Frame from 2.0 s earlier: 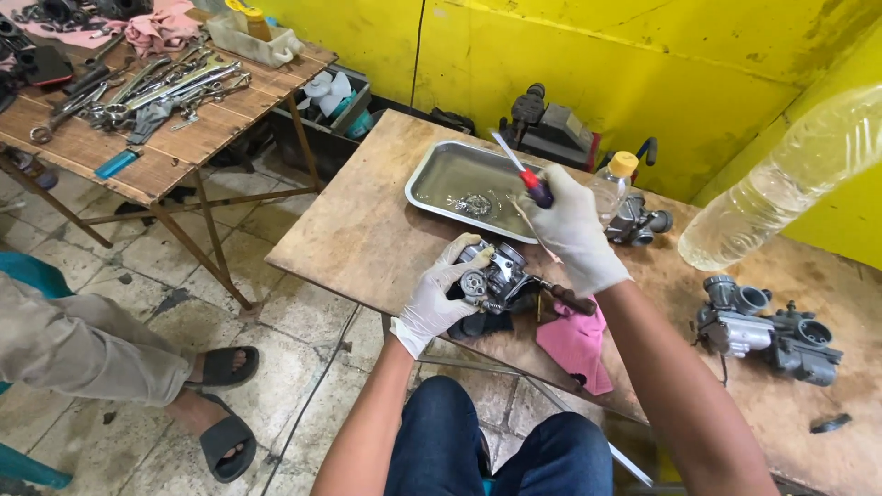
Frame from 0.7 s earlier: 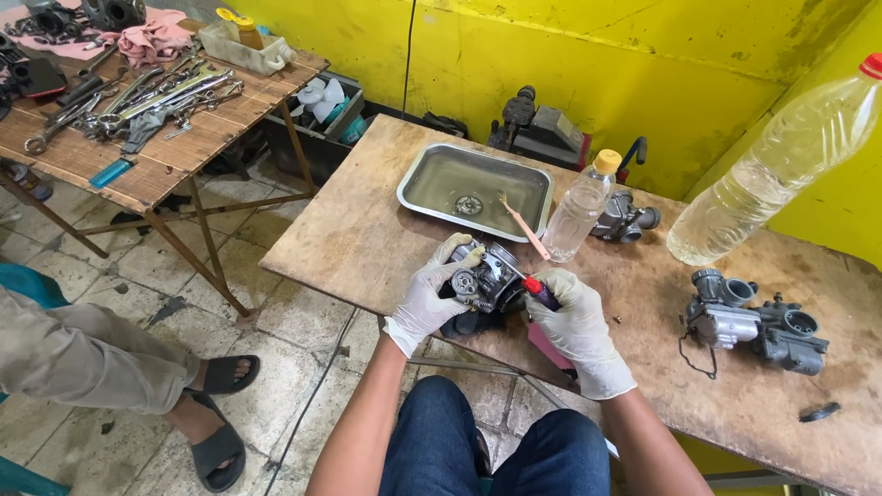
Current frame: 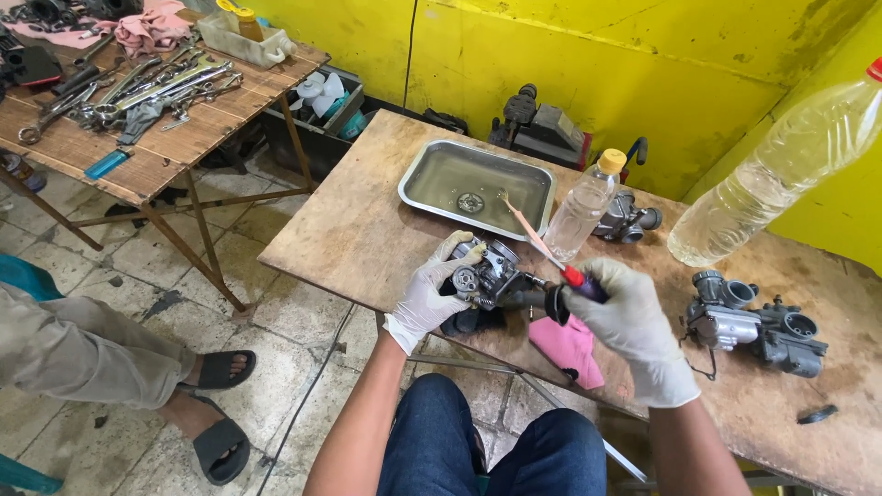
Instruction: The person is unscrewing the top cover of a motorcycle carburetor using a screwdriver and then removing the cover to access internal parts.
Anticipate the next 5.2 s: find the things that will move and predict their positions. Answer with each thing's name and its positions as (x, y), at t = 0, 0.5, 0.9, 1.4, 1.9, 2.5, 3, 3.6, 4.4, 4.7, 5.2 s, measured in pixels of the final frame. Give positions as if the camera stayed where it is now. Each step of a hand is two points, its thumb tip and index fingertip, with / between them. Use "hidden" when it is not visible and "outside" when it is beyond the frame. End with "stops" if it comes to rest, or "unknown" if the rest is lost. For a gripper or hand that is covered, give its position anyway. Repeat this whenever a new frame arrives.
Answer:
screwdriver with purple and red handle: (573, 277) (492, 168) (471, 145) (508, 167) (556, 273) (555, 288) (528, 232) (495, 227) (512, 259) (519, 254) (527, 254)
black diaphragm slide: (549, 300) (497, 203) (468, 169) (486, 176) stops
left hand: (483, 302)/(484, 251) (488, 300)/(484, 251) (487, 295)/(485, 249) (486, 299)/(483, 250) (485, 300)/(484, 249) (481, 301)/(484, 249) (477, 303)/(472, 229) (478, 313)/(475, 230) (469, 299)/(483, 239) (471, 309)/(476, 227) (487, 302)/(471, 216)
right hand: (558, 301)/(563, 290) (503, 192)/(505, 183) (479, 162)/(481, 155) (506, 192)/(513, 183) (552, 301)/(555, 258) (553, 312)/(560, 292) (507, 258)/(532, 237) (487, 262)/(504, 229) (500, 286)/(517, 269) (509, 284)/(521, 268) (516, 284)/(526, 270)

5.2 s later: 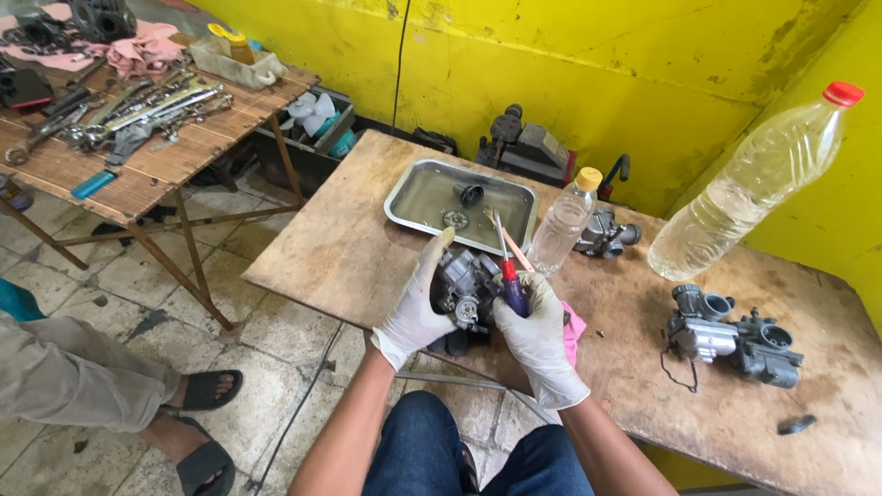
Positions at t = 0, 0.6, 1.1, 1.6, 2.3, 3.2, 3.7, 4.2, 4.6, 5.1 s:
screwdriver with purple and red handle: (509, 270) (518, 288) (524, 324) (520, 322) (521, 317) (531, 300) (537, 291) stops
left hand: (469, 317)/(452, 233) (431, 302)/(465, 244) (425, 295)/(474, 235) (425, 295)/(475, 238) (437, 298)/(477, 246) (441, 299)/(474, 237) (446, 305)/(476, 238) (446, 300)/(476, 242) (446, 300)/(474, 237) (467, 299)/(476, 242)
right hand: (498, 299)/(508, 286) (504, 319)/(514, 300) (527, 352)/(531, 321) (525, 351)/(526, 321) (528, 344)/(534, 310) (574, 291)/(576, 297) (635, 299)/(601, 308) (634, 289)/(602, 319) (625, 298)/(600, 310) (628, 313)/(599, 318)

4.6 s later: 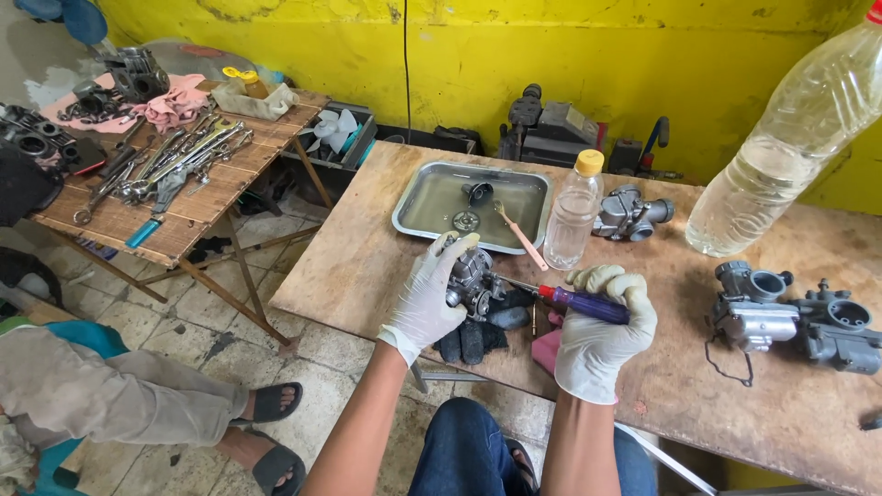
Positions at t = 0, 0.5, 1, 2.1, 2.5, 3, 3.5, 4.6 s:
screwdriver with purple and red handle: (547, 292) (550, 296) (550, 292) (548, 293) (543, 253) (514, 254) (482, 268) hidden
silver motorcycle carburetor with round pulley: (471, 282) (469, 280) (477, 281) (477, 281) (480, 277) (493, 289) (481, 306) (469, 316)
left hand: (457, 308)/(475, 241) (475, 306)/(478, 247) (487, 264)/(477, 252) (483, 265)/(476, 251) (468, 240)/(452, 236) (475, 257)/(464, 254) (459, 269)/(455, 266) (466, 282)/(454, 279)
right hand: (643, 291)/(617, 306) (652, 306)/(620, 314) (675, 304)/(619, 321) (647, 297)/(610, 298) (676, 212)/(621, 246) (561, 174)/(528, 234) (484, 196)/(473, 260) (454, 294)/(462, 323)

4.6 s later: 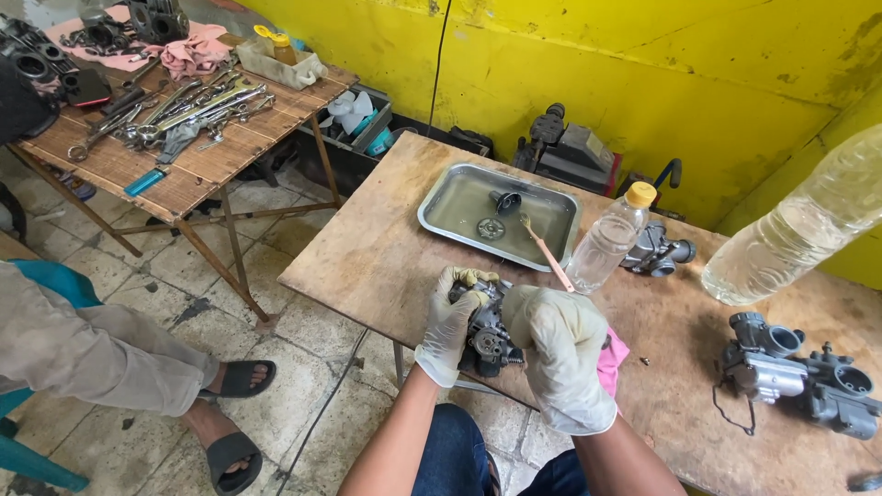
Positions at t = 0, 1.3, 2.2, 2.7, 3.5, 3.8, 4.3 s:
left hand: (491, 291)/(480, 286) (480, 297)/(473, 295) (475, 292)/(476, 288) (493, 298)/(479, 296) (480, 300)/(472, 294) (477, 301)/(464, 297) (485, 303)/(463, 299)
right hand: (513, 307)/(510, 337) (521, 350)/(518, 325) (525, 335)/(504, 346) (509, 324)/(520, 349) (514, 327)/(509, 367) (516, 303)/(531, 352) (500, 321)/(535, 350)

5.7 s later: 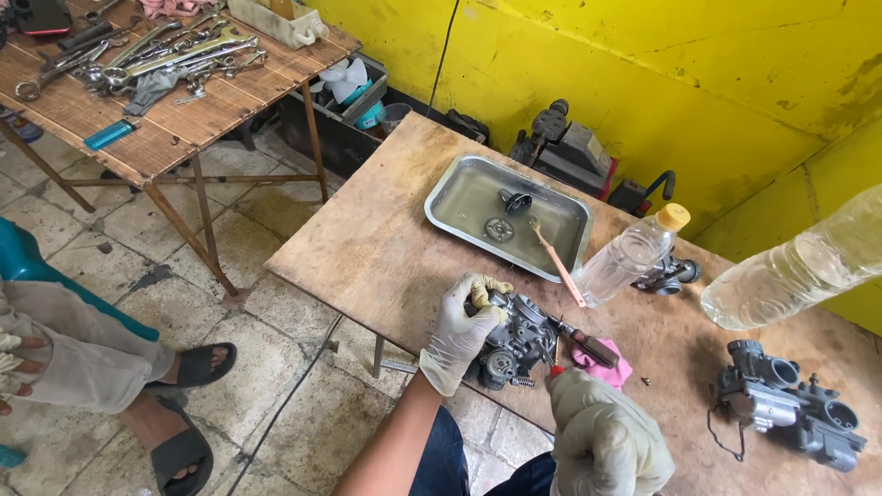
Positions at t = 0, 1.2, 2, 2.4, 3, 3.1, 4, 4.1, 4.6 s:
screwdriver with purple and red handle: (557, 372) (604, 437) (606, 482) hidden hidden hidden hidden (712, 413) (694, 430)
left hand: (501, 314)/(477, 309) (492, 309)/(471, 308) (494, 301)/(469, 306) (492, 304)/(471, 307) (493, 305)/(468, 308) (495, 303)/(468, 307) (491, 303)/(469, 307) (500, 301)/(500, 292) (502, 299)/(503, 289)
right hand: (611, 423)/(579, 461) (542, 441)/(550, 393) (584, 416)/(570, 403) (617, 407)/(572, 383) (576, 424)/(581, 413) (567, 421)/(581, 396) (580, 377)/(577, 367) (554, 355)/(564, 343) (550, 333)/(552, 342)

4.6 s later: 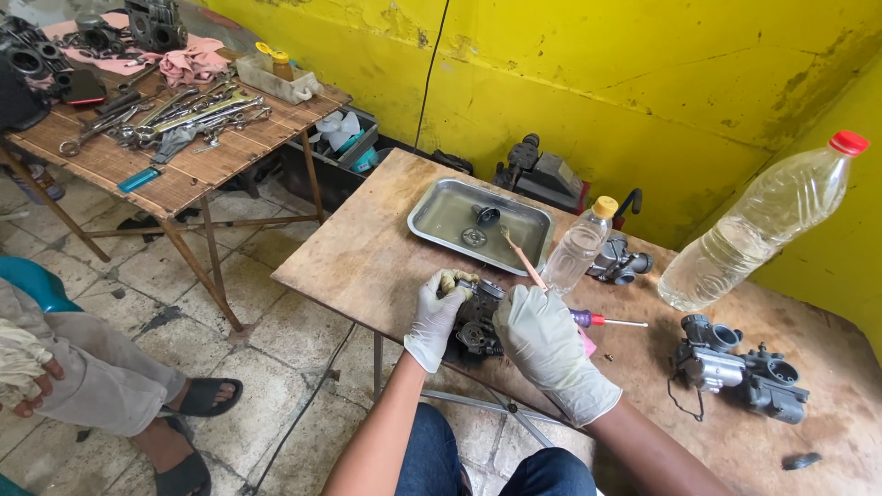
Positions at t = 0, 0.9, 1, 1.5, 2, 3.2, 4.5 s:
left hand: (475, 290)/(474, 282) (477, 292)/(472, 289) (479, 289)/(474, 288) (477, 289)/(471, 291) (478, 289)/(474, 287) (476, 288)/(471, 291) (493, 290)/(492, 285)
right hand: (514, 312)/(516, 319) (504, 311)/(506, 322) (502, 307)/(502, 321) (501, 313)/(500, 323) (497, 311)/(502, 318) (501, 311)/(502, 316) (497, 319)/(503, 327)

